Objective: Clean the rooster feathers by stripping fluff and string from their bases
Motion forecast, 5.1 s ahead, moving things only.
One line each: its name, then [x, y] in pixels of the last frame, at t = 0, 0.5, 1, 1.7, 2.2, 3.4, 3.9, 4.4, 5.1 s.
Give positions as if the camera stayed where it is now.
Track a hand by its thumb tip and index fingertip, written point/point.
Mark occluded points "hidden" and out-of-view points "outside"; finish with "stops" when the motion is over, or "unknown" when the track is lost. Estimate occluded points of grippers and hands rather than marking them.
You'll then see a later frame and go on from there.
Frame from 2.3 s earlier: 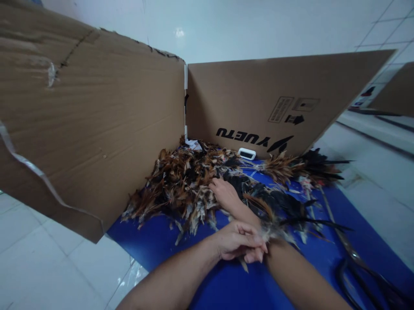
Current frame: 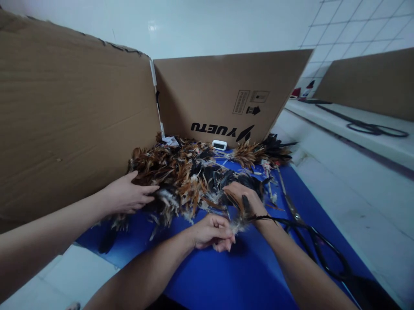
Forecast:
small bunch of rooster feathers: [242, 221] [240, 222] [233, 210] [203, 186] [202, 186] [202, 186] [219, 201] [225, 208] [226, 204]
pale fluffy feather: hidden hidden hidden [210, 237] [210, 237] [209, 234] [238, 201] hidden hidden
left hand: [234, 233]/[232, 241] [232, 233]/[232, 240] [227, 223]/[227, 230] [209, 198]/[206, 202] [205, 196]/[203, 202] [208, 198]/[206, 202] [221, 211]/[220, 218] [228, 215]/[224, 223] [226, 212]/[223, 220]
right hand: [226, 193]/[222, 196] [233, 198]/[228, 197] [240, 204]/[234, 205] [242, 204]/[235, 199] [232, 212]/[228, 215] [219, 238]/[216, 244] [237, 202]/[238, 208] [231, 210]/[229, 214] [231, 209]/[232, 213]

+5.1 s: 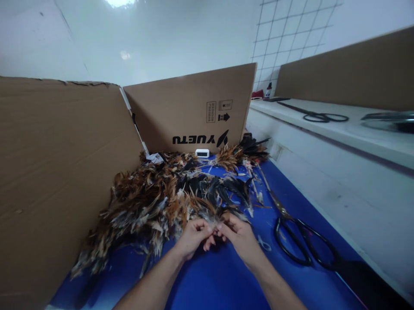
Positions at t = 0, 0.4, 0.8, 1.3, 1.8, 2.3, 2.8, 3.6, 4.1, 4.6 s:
small bunch of rooster feathers: [212, 217] [215, 220] [215, 222] [215, 224] [210, 220] [193, 204] [196, 202] [186, 198] [188, 199] [200, 207]
long black feather: hidden hidden hidden hidden [238, 234] [223, 233] [215, 231] hidden hidden hidden
left hand: [213, 226]/[213, 235] [214, 226]/[214, 236] [214, 225]/[215, 238] [213, 226]/[214, 238] [209, 224]/[212, 232] [195, 210]/[198, 218] [196, 208]/[198, 215] [188, 205]/[191, 212] [191, 206]/[194, 211] [199, 211]/[200, 219]
right hand: [217, 223]/[219, 227] [216, 221]/[218, 226] [217, 222]/[219, 228] [217, 223]/[220, 231] [221, 225]/[221, 233] [219, 229]/[218, 234] [219, 234]/[218, 241] [216, 239]/[218, 247] [220, 231]/[220, 240] [223, 226]/[222, 232]

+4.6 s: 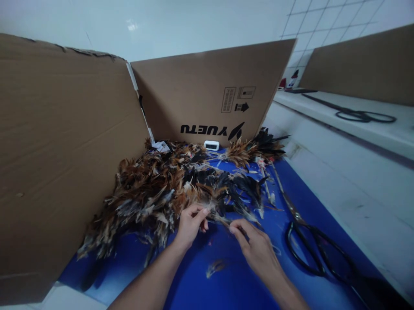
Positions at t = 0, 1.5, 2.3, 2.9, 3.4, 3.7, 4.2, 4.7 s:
small bunch of rooster feathers: [209, 203] [219, 214] [221, 216] [219, 213] [186, 192] [181, 189] [184, 189] [192, 192]
left hand: [208, 208]/[209, 215] [221, 222]/[222, 230] [223, 226]/[224, 234] [219, 220]/[219, 228] [192, 199]/[192, 205] [186, 197]/[188, 201] [188, 197]/[190, 202] [196, 202]/[198, 208]
right hand: [234, 227]/[231, 232] [232, 225]/[229, 228] [232, 229]/[226, 233] [229, 226]/[225, 225] [229, 226]/[225, 228] [226, 218]/[222, 220] [215, 207]/[215, 212] [231, 212]/[232, 206]

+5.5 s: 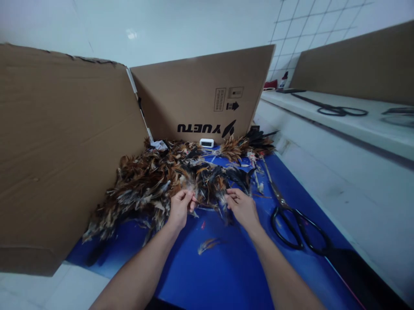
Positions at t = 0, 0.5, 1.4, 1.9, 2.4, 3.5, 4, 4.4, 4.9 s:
small bunch of rooster feathers: [188, 183] [181, 182] [174, 182] [183, 185] [191, 188] [207, 197] [210, 203] [229, 227] [235, 248]
brown feather with grey fluff: [208, 245] [208, 245] [208, 245] [208, 245] [208, 245] [206, 236] [224, 228] hidden hidden
left hand: [193, 191]/[194, 196] [185, 188]/[185, 192] [178, 187]/[180, 191] [187, 192]/[189, 195] [194, 195]/[196, 199] [207, 203]/[207, 210] [209, 207]/[210, 214] [219, 231]/[223, 237] [217, 251]/[229, 253]
right hand: [226, 195]/[225, 193] [228, 198]/[223, 194] [214, 207]/[212, 208] [215, 202]/[216, 203] [219, 208]/[222, 204] [216, 233]/[217, 239] [221, 217]/[219, 220] [217, 208]/[212, 208] [186, 196]/[183, 197]

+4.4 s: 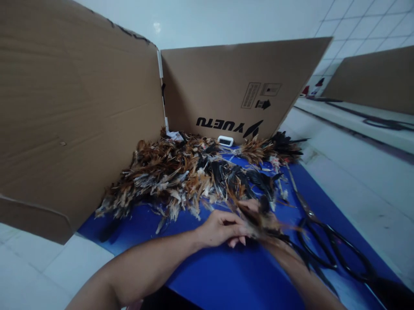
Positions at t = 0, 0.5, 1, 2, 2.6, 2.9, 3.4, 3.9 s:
small bunch of rooster feathers: [260, 227] [269, 252] [244, 200] [241, 202] stops
left hand: [249, 230]/[249, 237] [249, 251]/[255, 256] [237, 210]/[239, 219] [239, 208]/[234, 215] [240, 210]/[237, 217] [238, 210]/[236, 217] [238, 209]/[235, 216] [236, 206]/[233, 214]
right hand: [240, 206]/[233, 206] [203, 189]/[200, 190] [244, 193]/[241, 197] [266, 211]/[259, 209] [243, 211]/[240, 216] [243, 212]/[243, 219] [243, 214]/[242, 211] [244, 216]/[244, 213]

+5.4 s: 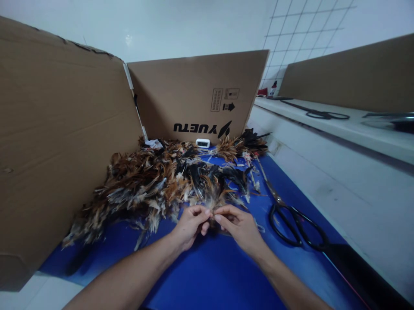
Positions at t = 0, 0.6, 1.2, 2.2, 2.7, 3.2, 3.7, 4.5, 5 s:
left hand: [213, 210]/[211, 218] [215, 212]/[215, 222] [215, 213]/[215, 223] [209, 208]/[210, 216] [206, 206]/[208, 210] stops
right hand: [216, 216]/[215, 217] [220, 212]/[221, 213] [218, 213]/[218, 216] [240, 204]/[237, 204] [265, 197]/[260, 194] [256, 200]/[254, 199] [254, 194]/[254, 198] [265, 197]/[265, 199] [261, 218]/[260, 220]

